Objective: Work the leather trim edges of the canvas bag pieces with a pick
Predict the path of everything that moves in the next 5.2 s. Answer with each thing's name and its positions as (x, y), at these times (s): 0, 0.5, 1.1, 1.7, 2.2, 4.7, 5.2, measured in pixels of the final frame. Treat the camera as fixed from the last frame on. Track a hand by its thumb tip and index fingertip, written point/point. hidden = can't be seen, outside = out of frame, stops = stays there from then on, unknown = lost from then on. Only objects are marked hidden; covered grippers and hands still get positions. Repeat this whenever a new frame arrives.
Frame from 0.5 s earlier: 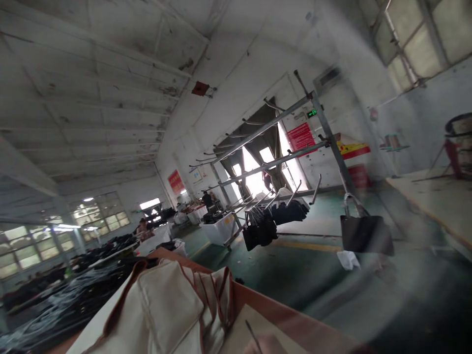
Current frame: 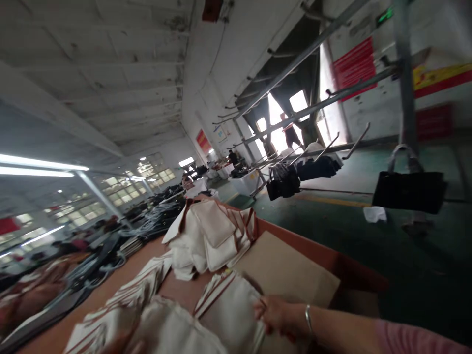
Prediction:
thin metal pick: hidden (252, 298) (287, 305) (281, 353) (279, 291) (298, 311) (285, 297)
leather-trimmed canvas bag piece: hidden hidden outside outside outside (317, 351) (315, 352)
right hand: (250, 319)/(249, 314) (246, 323)/(242, 314) outside/(282, 343) (287, 343)/(284, 349) (281, 329)/(282, 328) (329, 328)/(330, 333) (347, 349)/(347, 349)

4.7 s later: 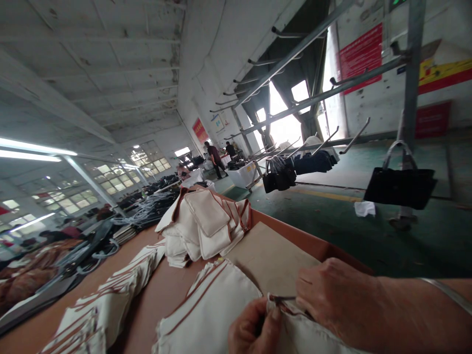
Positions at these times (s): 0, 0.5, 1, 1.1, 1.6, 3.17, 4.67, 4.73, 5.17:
thin metal pick: (286, 298) (275, 284) (264, 271) (260, 263) (273, 285) (295, 290) (287, 291) (287, 291) (289, 296)
leather-trimmed canvas bag piece: (302, 335) (301, 337) (288, 339) (284, 334) (292, 353) outside outside outside outside
right hand: (316, 314)/(316, 318) (332, 334)/(332, 334) (276, 325)/(262, 300) (271, 320)/(263, 301) (283, 320)/(272, 326) (298, 353)/(304, 349) (303, 334)/(290, 346) (306, 337)/(291, 347) (311, 336)/(308, 351)

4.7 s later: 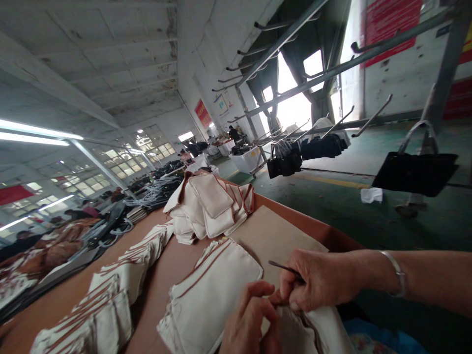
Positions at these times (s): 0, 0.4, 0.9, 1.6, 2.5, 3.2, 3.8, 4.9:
thin metal pick: (285, 268) (287, 273) (298, 294) (315, 339) hidden (295, 281) (298, 271) hidden
leather-trimmed canvas bag piece: (310, 332) (306, 331) (307, 336) (292, 337) (295, 342) (322, 338) (316, 334) (278, 300)
left hand: (272, 313)/(274, 325) (279, 298)/(277, 329) (287, 318)/(283, 327) (286, 337)/(278, 344) (293, 349)/outside (293, 332)/(279, 349) (286, 337)/(286, 347) (246, 352)/(247, 322)
right hand: (301, 308)/(287, 316) (306, 308)/(303, 321) (303, 307)/(305, 313) (306, 328)/(311, 336) outside/(303, 341) (293, 305)/(309, 327) (305, 329)/(308, 326) unknown

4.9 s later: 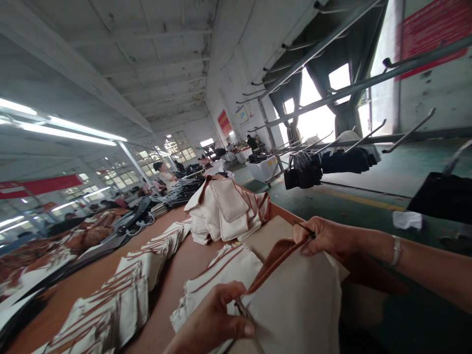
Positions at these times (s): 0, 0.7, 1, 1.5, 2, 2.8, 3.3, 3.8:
thin metal pick: hidden (298, 263) (302, 258) (302, 253) (307, 253) (324, 256) (328, 264) (337, 284)
leather-trimmed canvas bag piece: (295, 300) (311, 321) (315, 319) (318, 313) (317, 313) (317, 312) (315, 312) (316, 316)
left hand: (264, 338)/(263, 315) (312, 319)/(296, 302) (306, 301)/(302, 304) (297, 288)/(301, 294) (294, 282)/(290, 294) (286, 268)/(287, 278) (309, 295)/(307, 304) (311, 303)/(309, 317)

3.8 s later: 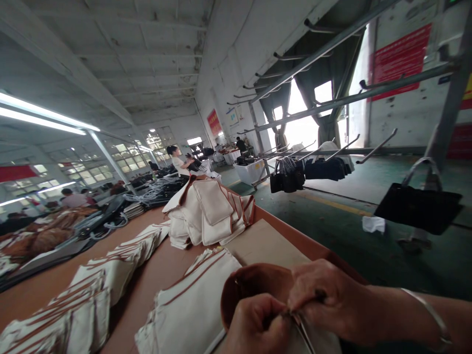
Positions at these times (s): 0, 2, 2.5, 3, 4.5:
thin metal pick: (317, 295) (298, 241) (239, 186) (234, 233) (241, 280)
leather-trimmed canvas bag piece: (295, 329) (283, 290) (259, 236) (206, 207) (206, 207)
leather-trimmed canvas bag piece: (195, 307) (195, 307) (195, 307) (173, 247) (229, 297)
left hand: (291, 316)/(288, 332) (263, 263)/(267, 278) unknown
right hand: (303, 312)/(300, 323) (293, 274)/(276, 237) (228, 199)/(231, 203) (223, 237)/(224, 238) (244, 288)/(252, 285)

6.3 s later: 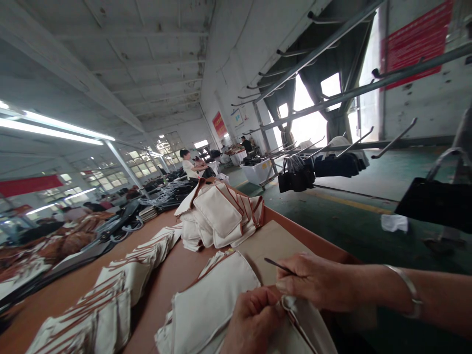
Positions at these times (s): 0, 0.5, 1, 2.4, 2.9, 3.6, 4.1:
thin metal pick: (280, 266) (281, 281) (283, 284) hidden (301, 288) (315, 293) (308, 350)
leather-trimmed canvas bag piece: (301, 329) (299, 340) (307, 350) (300, 347) (306, 325) (299, 352) (297, 343)
left hand: (291, 307)/(283, 321) (292, 303)/(284, 320) (289, 310)/(286, 322) (298, 315)/(295, 333) (296, 319)/(296, 332) (285, 325)/outside unknown
right hand: (286, 294)/(290, 296) (297, 303)/(295, 307) (298, 304)/(296, 309) (322, 343)/(308, 340) (302, 310)/(315, 320) (312, 341)/(326, 326) outside

